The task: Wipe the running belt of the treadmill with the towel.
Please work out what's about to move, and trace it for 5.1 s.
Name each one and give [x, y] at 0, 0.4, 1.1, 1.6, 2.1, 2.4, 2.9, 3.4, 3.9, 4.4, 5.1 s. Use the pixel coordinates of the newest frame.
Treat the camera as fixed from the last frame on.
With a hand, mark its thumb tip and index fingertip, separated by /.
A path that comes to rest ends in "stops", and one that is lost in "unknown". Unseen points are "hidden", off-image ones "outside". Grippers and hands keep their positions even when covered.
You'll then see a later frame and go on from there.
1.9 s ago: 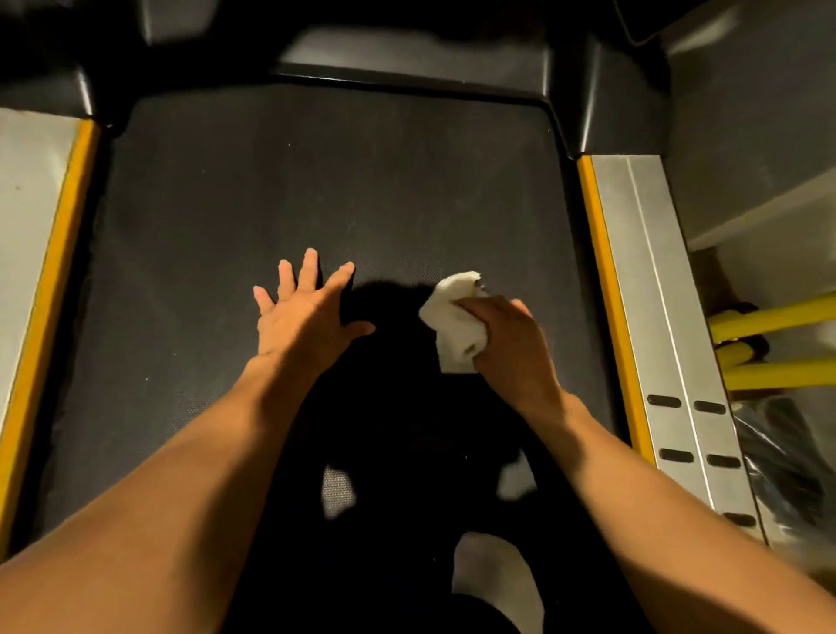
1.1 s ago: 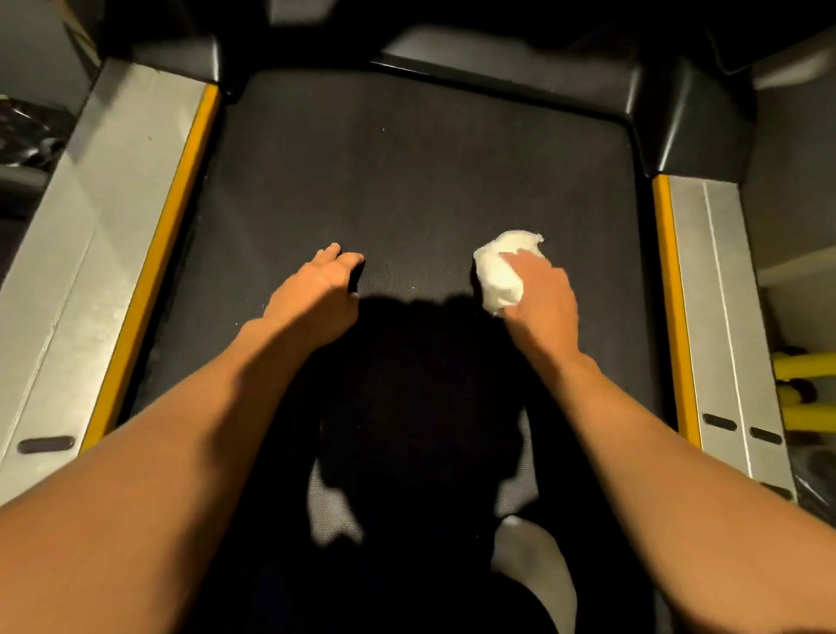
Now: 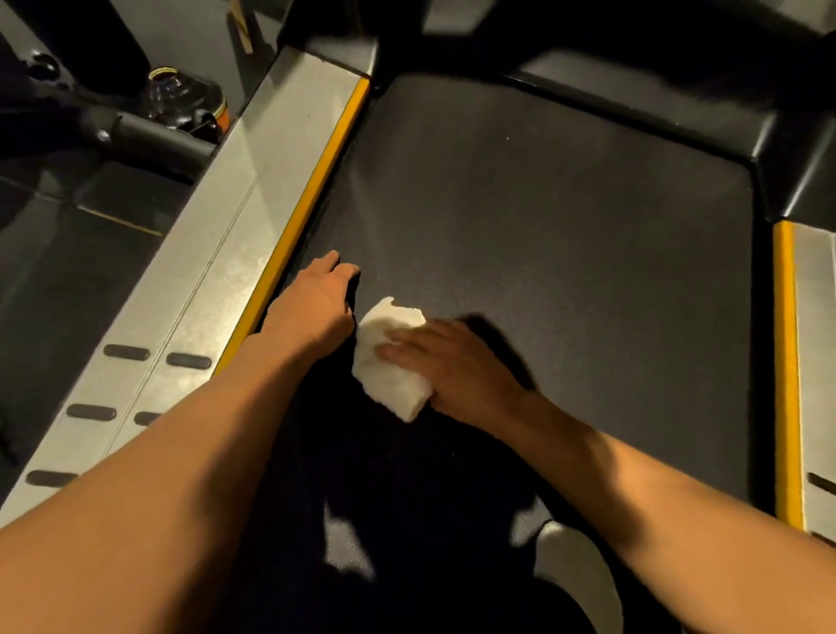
white towel: [392, 358] [384, 320] [383, 259] [359, 250] [362, 210] [351, 243] [351, 275] [428, 280] [473, 355] [552, 349] [485, 456]
left hand: [344, 303]/[355, 259] [322, 310]/[336, 258] [289, 300]/[306, 262] [277, 306]/[295, 262] [287, 284]/[295, 260] [272, 279]/[284, 260] [270, 294]/[290, 273] [337, 321]/[349, 309] [414, 356]/[400, 297] [421, 379]/[401, 301] [430, 396]/[433, 329]
right hand: [420, 385]/[385, 352] [405, 355]/[374, 320] [389, 258]/[381, 242] [368, 279]/[354, 251] [385, 238]/[358, 208] [368, 241]/[350, 221] [362, 285]/[363, 289] [414, 271]/[426, 309] [471, 377]/[471, 376] [567, 363]/[549, 362] [501, 488]/[484, 459]

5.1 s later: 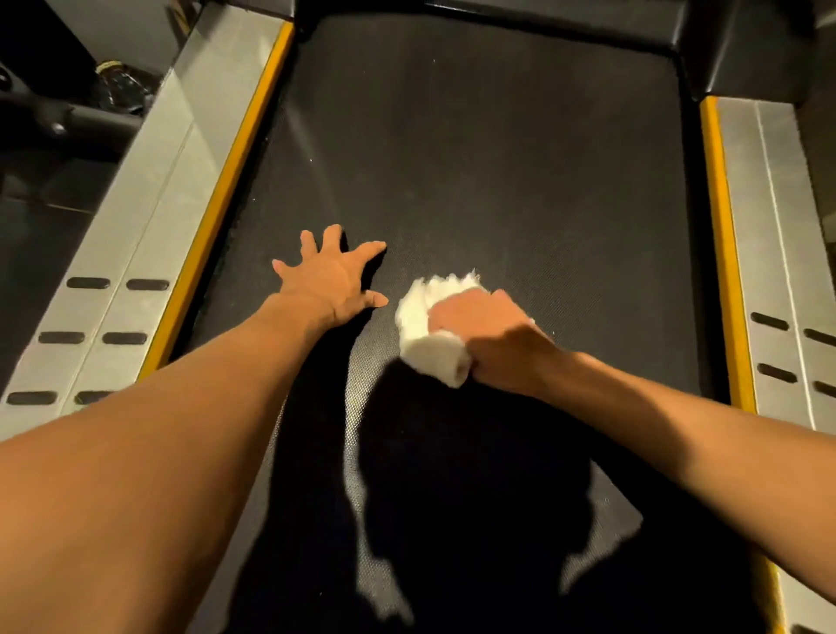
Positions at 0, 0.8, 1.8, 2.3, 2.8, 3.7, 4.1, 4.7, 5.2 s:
white towel: [434, 327] [521, 268] [538, 298] [519, 354] [499, 412] [528, 428] [572, 432] [581, 371] [513, 365]
left hand: [385, 296]/[379, 235] [394, 330]/[389, 257] [414, 352]/[416, 278] [426, 364]/[425, 277] [433, 364]/[439, 283] [462, 363]/[461, 289] [460, 359]/[461, 290] [456, 363]/[459, 293] [419, 357]/[428, 297]
right hand: [447, 346]/[438, 337] [533, 292]/[503, 278] [551, 334]/[525, 312] [537, 383]/[523, 346] [514, 432]/[503, 422] [554, 437]/[519, 410] [596, 467]/[566, 435] [589, 394]/[577, 369] [516, 394]/[518, 383]

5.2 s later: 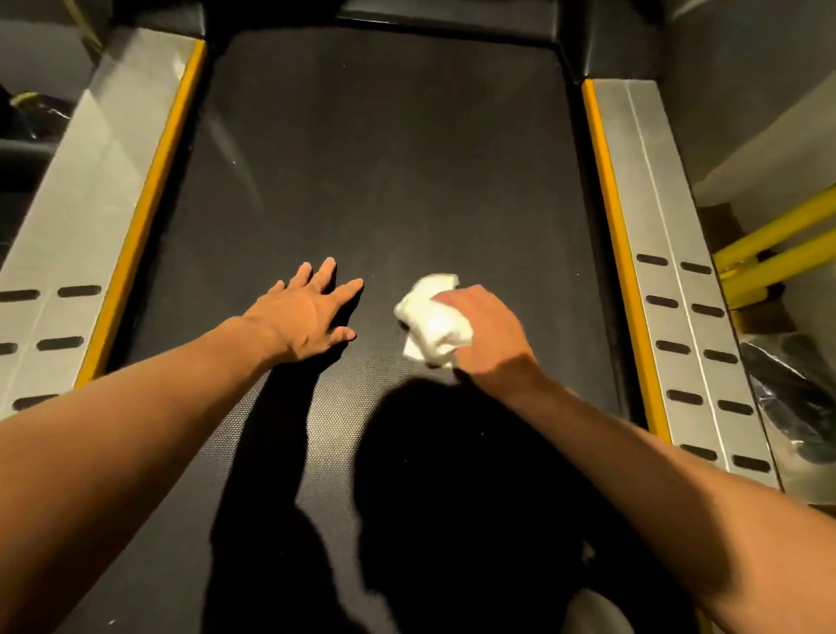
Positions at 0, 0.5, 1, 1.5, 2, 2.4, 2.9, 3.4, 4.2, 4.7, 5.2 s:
white towel: [432, 319] [351, 334] [262, 327] [268, 421] [237, 287] [254, 344] [233, 410] [211, 408] [171, 348] [192, 291] [170, 409]
left hand: [353, 327]/[357, 274] [301, 347]/[305, 292] [204, 379]/[208, 313] [194, 376]/[211, 321] [149, 394]/[164, 328] [157, 397]/[167, 333] [153, 402]/[162, 338] [153, 396]/[157, 339] [141, 380]/[163, 378] [138, 357]/[160, 341] [93, 422]/[114, 368]
right hand: [438, 344]/[440, 334] [355, 365]/[352, 354] [289, 343]/[264, 321] [244, 367]/[277, 305] [235, 293]/[246, 251] [281, 371]/[244, 353] [242, 415]/[221, 410] [222, 429]/[197, 406] [182, 346]/[172, 334] [181, 310]/[187, 287] [174, 391]/[168, 396]

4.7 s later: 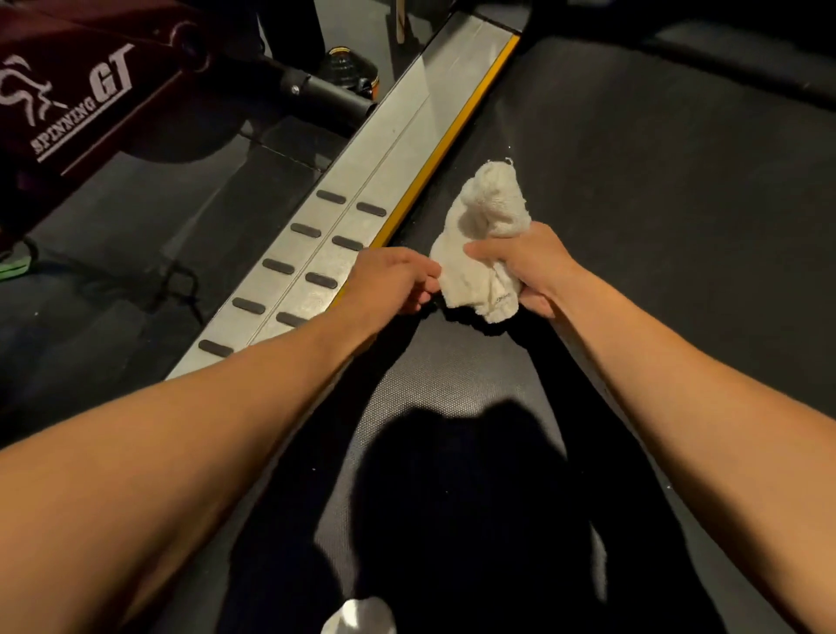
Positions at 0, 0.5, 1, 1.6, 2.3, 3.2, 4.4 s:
white towel: [481, 242] [414, 329] [411, 316] [456, 284] [372, 382] [419, 382] [521, 438]
left hand: [423, 278]/[442, 272] [352, 313]/[375, 278] [339, 322]/[378, 262] [362, 323]/[386, 266] [345, 298]/[373, 253] [359, 310]/[366, 292] [385, 343]/[388, 314]
right hand: [469, 254]/[474, 237] [424, 316]/[416, 317] [413, 313]/[421, 314] [469, 287]/[460, 274] [379, 380]/[378, 357] [433, 394]/[435, 383] [536, 432]/[535, 455]

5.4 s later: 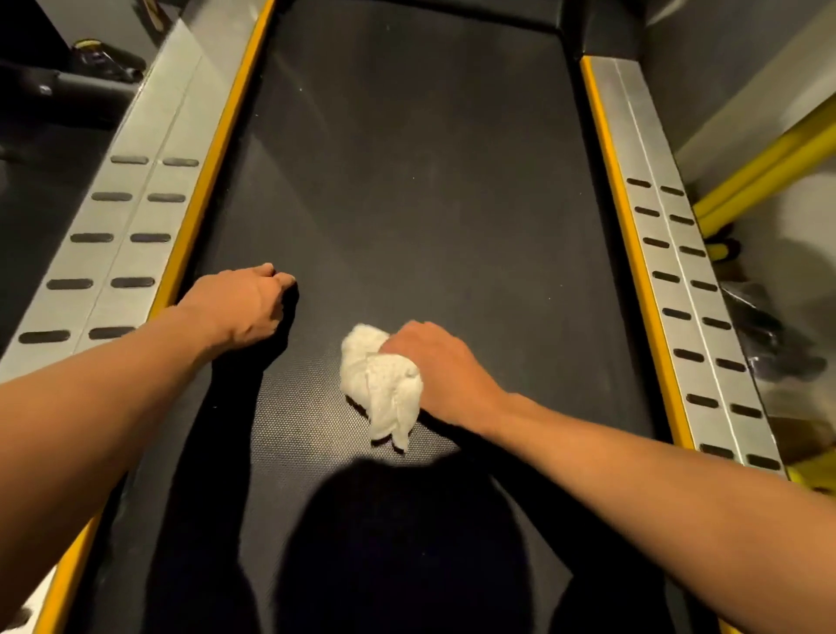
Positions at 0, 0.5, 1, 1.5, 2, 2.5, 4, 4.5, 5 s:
white towel: [380, 384] [423, 398] [451, 378] [489, 349] [465, 397] [426, 344] [593, 327] [566, 344] [528, 347]
left hand: [281, 308]/[290, 277] [328, 315]/[320, 277] [328, 313]/[322, 275] [341, 309]/[321, 288] [342, 314]/[332, 276] [344, 313]/[332, 277] [387, 333]/[385, 289] [391, 379]/[390, 324] [381, 375]/[389, 333]
right hand: [394, 373]/[403, 385] [433, 381]/[431, 385] [464, 359]/[462, 363] [500, 338]/[500, 350] [474, 386]/[476, 395] [434, 339]/[436, 339] [593, 339]/[603, 338] [582, 345]/[576, 353] [539, 345]/[539, 354]

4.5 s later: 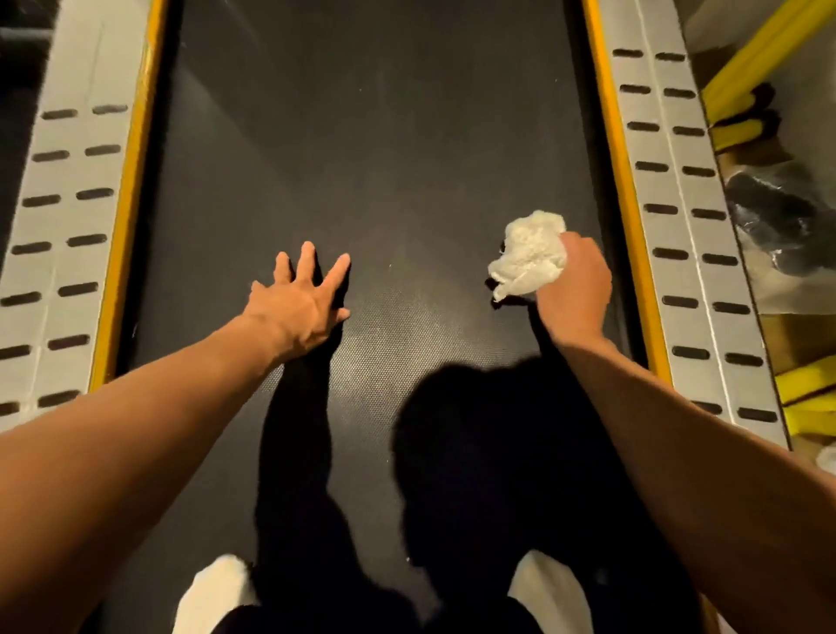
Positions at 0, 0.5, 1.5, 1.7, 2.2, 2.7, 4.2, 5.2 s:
white towel: [529, 255] [484, 263] [310, 284] [264, 368] [253, 317] [200, 391] [255, 256] [301, 306]
left hand: [347, 308]/[343, 255] [337, 306]/[342, 264] [233, 317]/[237, 279] [227, 323]/[231, 279] [166, 340]/[164, 299] [100, 351]/[98, 291] [151, 368]/[154, 316] [224, 345]/[229, 306]
right hand: [545, 254]/[541, 263] [495, 259]/[496, 269] [330, 276]/[331, 281] [279, 349]/[283, 361] [265, 313]/[284, 321] [214, 376]/[204, 373] [256, 240]/[267, 251] [310, 289]/[318, 302]

